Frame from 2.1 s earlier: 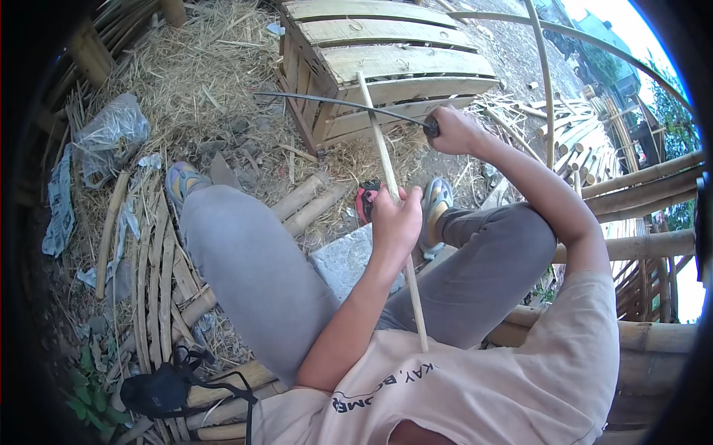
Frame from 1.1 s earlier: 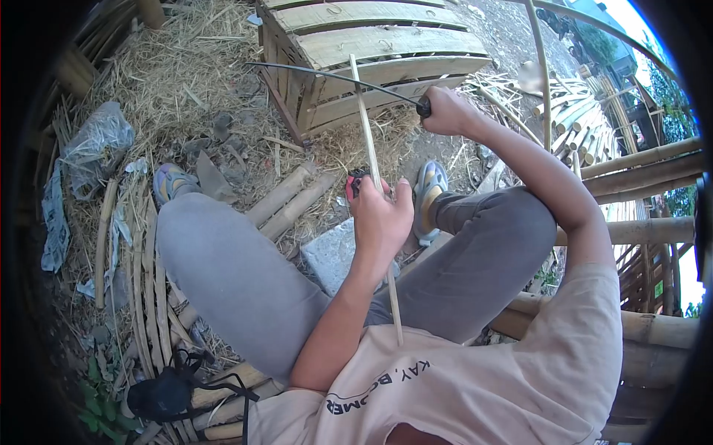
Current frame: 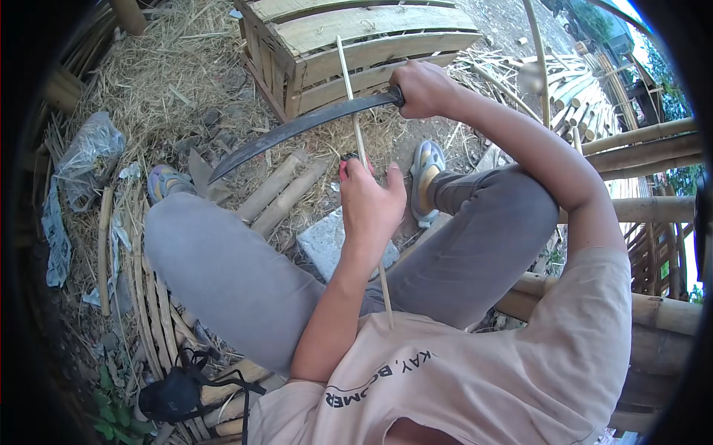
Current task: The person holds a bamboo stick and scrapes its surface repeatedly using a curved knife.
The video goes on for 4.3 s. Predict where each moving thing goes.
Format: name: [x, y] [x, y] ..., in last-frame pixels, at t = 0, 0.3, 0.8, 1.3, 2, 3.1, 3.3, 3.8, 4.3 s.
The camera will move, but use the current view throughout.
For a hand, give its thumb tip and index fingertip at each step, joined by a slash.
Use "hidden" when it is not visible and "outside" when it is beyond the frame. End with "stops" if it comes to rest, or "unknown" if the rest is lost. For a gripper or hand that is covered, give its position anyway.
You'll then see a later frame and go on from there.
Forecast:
curved knife with dark handle: [306, 121] [317, 74] [277, 142] [286, 145] [307, 103] [334, 73] [305, 111] [293, 153] [308, 104]
right hand: [408, 103]/[408, 92] [410, 90]/[410, 84] [385, 128]/[387, 124] [396, 123]/[394, 115] [409, 124]/[408, 122] [428, 99]/[424, 95] [406, 127]/[406, 125] [399, 135]/[404, 127] [411, 105]/[417, 95]

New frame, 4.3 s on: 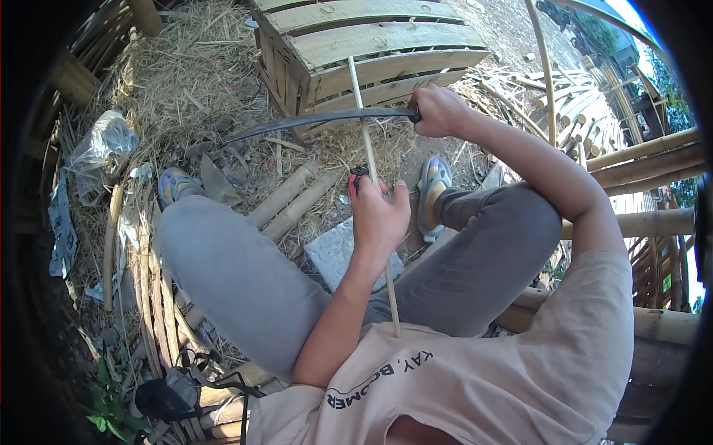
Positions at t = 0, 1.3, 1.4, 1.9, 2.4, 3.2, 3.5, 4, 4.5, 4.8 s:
curved knife with dark handle: [321, 117] [306, 159] [310, 159] [340, 80] [315, 124] [309, 121] [323, 97] [298, 159] [306, 159] [305, 157]
right hand: [420, 121]/[426, 112] [413, 145]/[409, 140] [416, 140]/[412, 134] [428, 113]/[432, 107] [418, 130]/[419, 127] [416, 125]/[414, 118] [415, 124]/[417, 119] [407, 155]/[409, 150] [412, 148]/[410, 139] [412, 144]/[409, 135]

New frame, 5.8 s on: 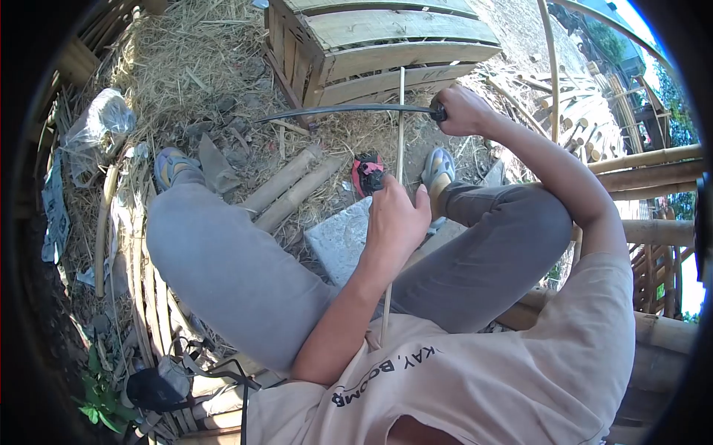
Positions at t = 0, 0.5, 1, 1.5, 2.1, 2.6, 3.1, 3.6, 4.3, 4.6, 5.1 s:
thin bamboo stick: [399, 200] [389, 179] [385, 172] [391, 172] [386, 180] [392, 181] [393, 172] [393, 179] stops
curved knife with dark handle: [352, 107] [324, 95] [312, 124] [316, 137] [357, 64] [318, 113] [318, 120] [355, 61] [327, 120] [333, 111] [339, 109]
left hand: [422, 190]/[398, 191] [415, 172]/[394, 172] [413, 171]/[391, 176] [417, 172]/[394, 174] [413, 178]/[389, 182] [418, 176]/[396, 180] [421, 174]/[399, 175] [421, 176]/[397, 178] [418, 175]/[398, 175] [414, 172]/[399, 176] [414, 172]/[399, 183]
right hand: [447, 119]/[444, 115] [413, 125]/[429, 119] [399, 142]/[417, 132] [428, 130]/[423, 123] [442, 102]/[443, 97] [416, 131]/[423, 126] [424, 125]/[421, 118] [444, 96]/[442, 92] [434, 117]/[428, 108] [437, 112]/[433, 102] [440, 118]/[437, 112]

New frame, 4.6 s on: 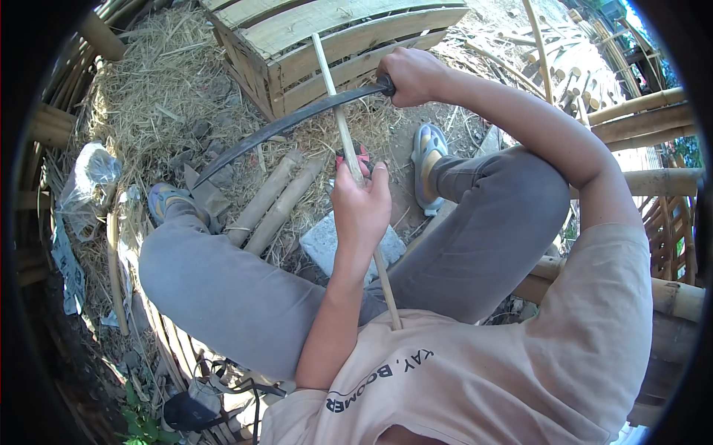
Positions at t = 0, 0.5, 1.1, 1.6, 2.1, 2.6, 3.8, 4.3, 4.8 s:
thin bamboo stick: [358, 175] [355, 180] [356, 177] [367, 190] [355, 175] [359, 174] [348, 152] [355, 147] [355, 169]
curved knife with dark handle: [290, 119] [296, 115] [297, 128] [299, 141] [265, 131] [287, 167] [293, 23] outside [289, 116]
left hand: [381, 166]/[367, 173] [380, 167]/[367, 182] [382, 170]/[367, 179] [385, 175]/[369, 186] [372, 157]/[372, 162] [387, 163]/[373, 170] [346, 155]/[368, 156] [351, 146]/[371, 150] [352, 158]/[368, 164]
right hand: [400, 93]/[394, 82] [405, 98]/[402, 92] [405, 97]/[397, 88] [400, 109]/[396, 105] [374, 125]/[378, 114] [400, 127]/[389, 122] [389, 82]/[408, 76] [390, 71]/[410, 69] [386, 115]/[396, 106]

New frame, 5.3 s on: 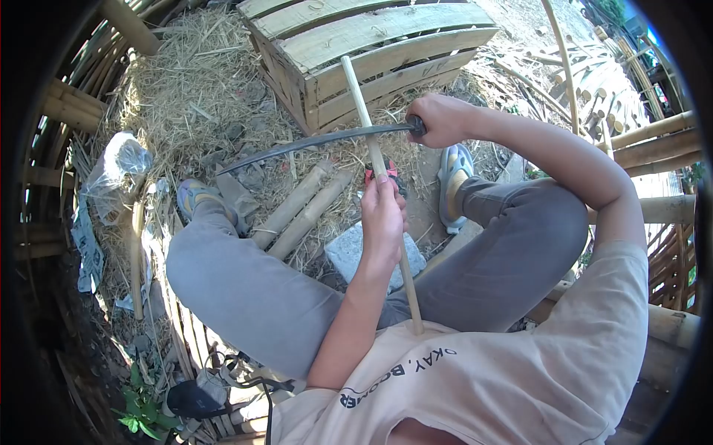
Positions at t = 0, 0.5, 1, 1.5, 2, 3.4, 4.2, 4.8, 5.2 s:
curved knife with dark handle: [320, 139] [316, 162] [318, 167] [331, 111] [311, 157] [301, 117] [306, 117] [304, 155] [304, 145]
left hand: [381, 176]/[395, 187] [380, 175]/[395, 191] [379, 175]/[394, 191] [377, 178]/[393, 193] [377, 179]/[393, 194] [363, 176]/[382, 191] [364, 166]/[383, 181] stops
right hand: [413, 136]/[423, 129] [421, 134]/[416, 126] [419, 132]/[413, 122] [432, 102]/[426, 95] [416, 134]/[407, 131] [411, 129]/[411, 119] [398, 131]/[414, 120] [399, 140]/[414, 128] [396, 138]/[412, 125]

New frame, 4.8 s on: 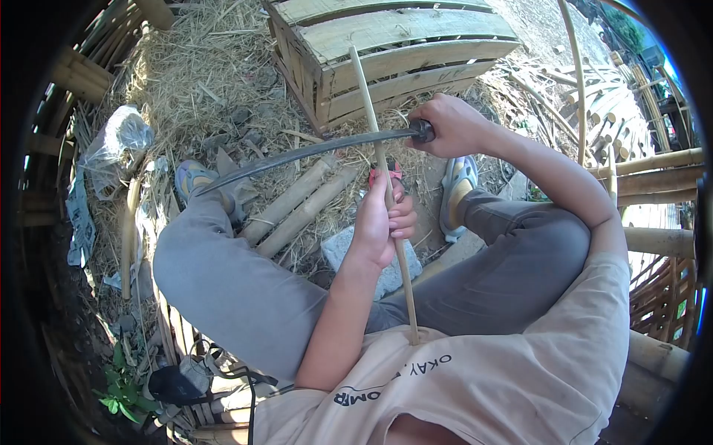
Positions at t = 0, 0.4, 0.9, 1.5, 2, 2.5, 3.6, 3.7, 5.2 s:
curved knife with dark handle: [313, 149] [314, 138] [318, 157] [318, 157] [316, 155] [325, 149] [314, 153] [316, 167] [324, 140]
right hand: [413, 144]/[430, 134] [410, 142]/[428, 131] [410, 143]/[425, 135] [412, 144]/[423, 136] [419, 143]/[422, 138] [433, 135]/[430, 127] [430, 145]/[429, 141] [432, 148]/[429, 144] [436, 121]/[432, 112]

